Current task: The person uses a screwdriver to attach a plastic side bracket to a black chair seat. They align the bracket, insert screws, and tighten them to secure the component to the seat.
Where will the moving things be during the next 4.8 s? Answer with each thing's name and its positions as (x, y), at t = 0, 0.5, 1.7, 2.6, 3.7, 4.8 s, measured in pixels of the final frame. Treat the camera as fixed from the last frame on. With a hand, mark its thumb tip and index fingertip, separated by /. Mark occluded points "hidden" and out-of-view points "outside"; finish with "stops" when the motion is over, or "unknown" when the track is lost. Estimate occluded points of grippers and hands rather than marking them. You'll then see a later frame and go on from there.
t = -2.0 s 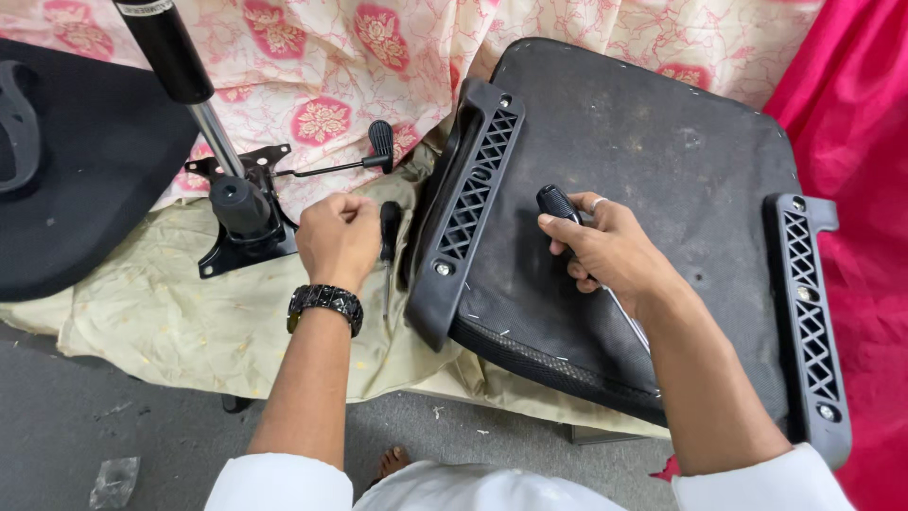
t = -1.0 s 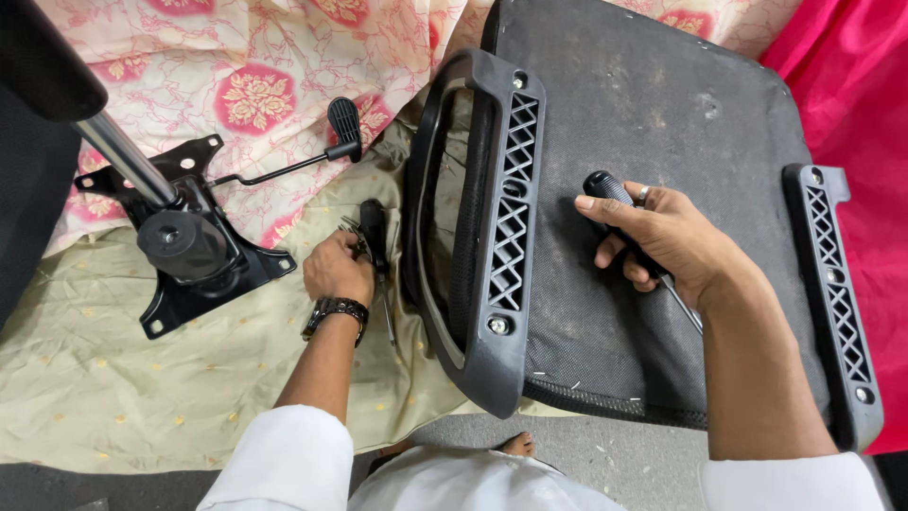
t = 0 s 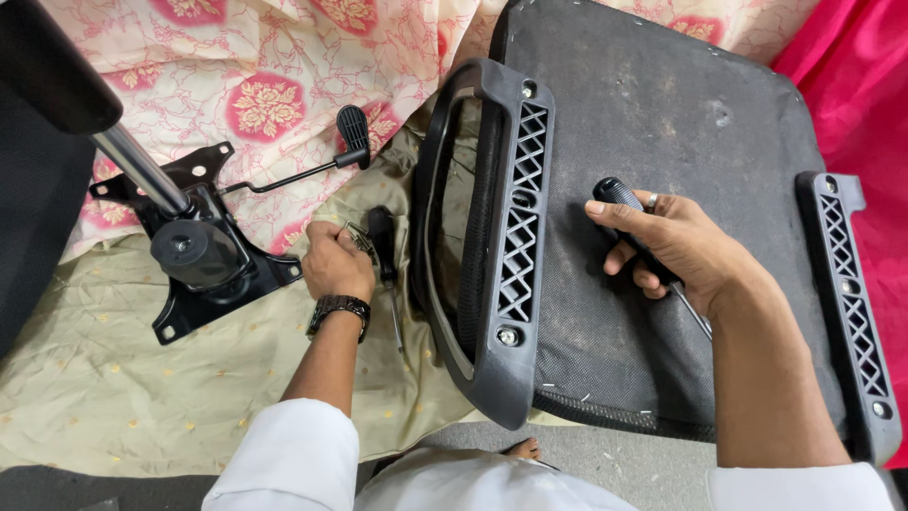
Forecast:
black-handled screwdriver: (654, 260) (660, 260) (899, 319) outside (901, 217) (902, 212)
small silver screw: (374, 214) (421, 167) (883, 243) (893, 260) (846, 198) (871, 203)
left hand: (344, 235)/(335, 235) (420, 178)/(419, 166) (875, 253)/(857, 239) (885, 262)/(863, 250) (833, 250)/(812, 223) (833, 245)/(814, 220)
right hand: (595, 209)/(610, 228) (602, 209)/(612, 226) (907, 247)/(864, 226) (902, 258)/(881, 253) (852, 191)/(865, 179) (865, 182)/(857, 199)

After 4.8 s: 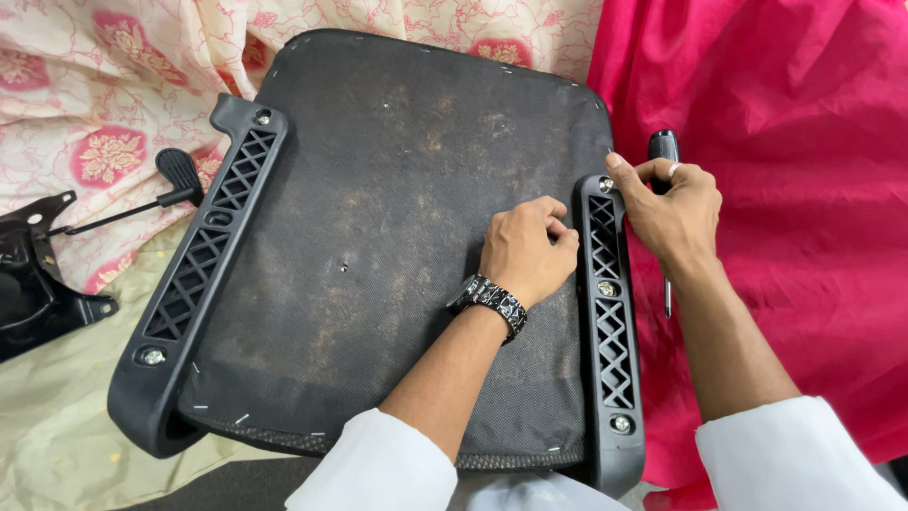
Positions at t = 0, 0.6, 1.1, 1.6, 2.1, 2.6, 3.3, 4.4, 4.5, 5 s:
black-handled screwdriver: (664, 192) (697, 208) (744, 185) (725, 116) (696, 98) (701, 96) (704, 99) stops
left hand: (570, 234)/(562, 211) (642, 277)/(584, 225) (615, 256)/(624, 199) (629, 253)/(618, 185) stops
right hand: (616, 167)/(627, 185) (696, 184)/(757, 126) (793, 146)/(860, 123) (765, 100)/(852, 48) (733, 59)/outside (725, 56)/outside (741, 57)/(801, 21) (750, 57)/(796, 20) (745, 62)/(794, 24) (736, 60)/(814, 14)

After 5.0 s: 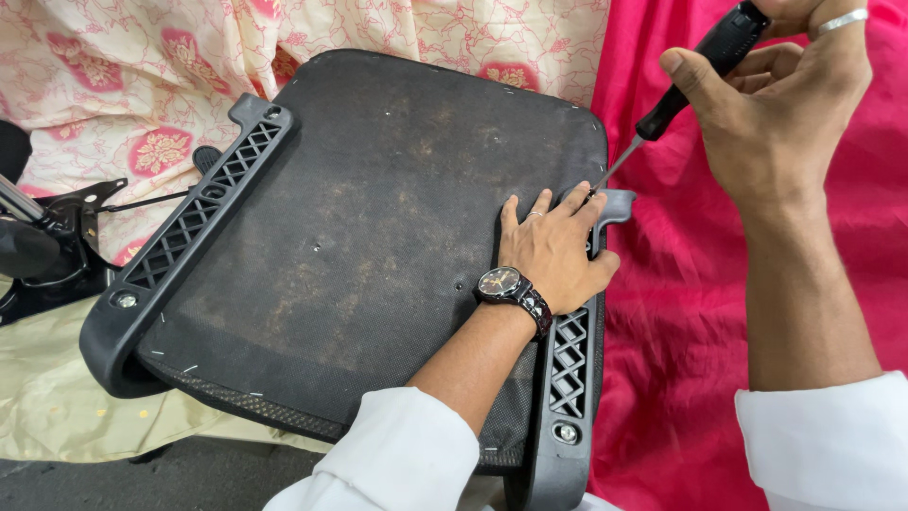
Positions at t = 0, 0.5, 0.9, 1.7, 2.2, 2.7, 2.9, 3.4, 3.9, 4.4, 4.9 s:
right hand: (694, 68)/(764, 21) (696, 67)/(753, 24) (689, 64)/(747, 13) (691, 62)/(748, 15) (687, 67)/(745, 21) (694, 69)/(742, 21) (694, 67)/(732, 24) (693, 63)/(744, 19) stops

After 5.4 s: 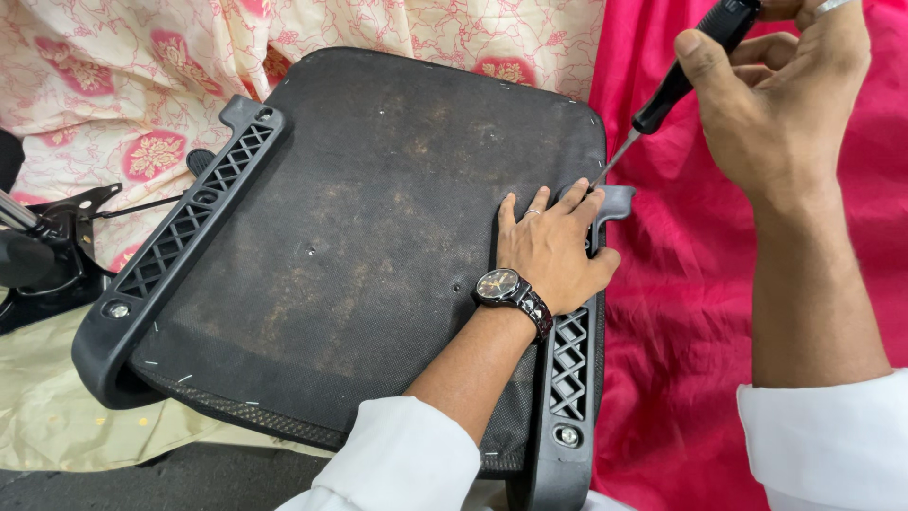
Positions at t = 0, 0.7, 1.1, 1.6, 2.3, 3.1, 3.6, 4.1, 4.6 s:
left hand: (605, 256)/(595, 188) (605, 255)/(596, 188) (604, 256)/(595, 190) (608, 257)/(603, 193) (611, 260)/(611, 206) (613, 259)/(611, 205) (610, 258)/(608, 204) stops
right hand: (702, 59)/(756, 8) (712, 56)/(763, 3) (713, 58)/(762, 10) (712, 66)/(757, 19) (692, 65)/(750, 5) (684, 54)/outside (691, 60)/outside (690, 59)/(738, 10) (699, 74)/(750, 19)

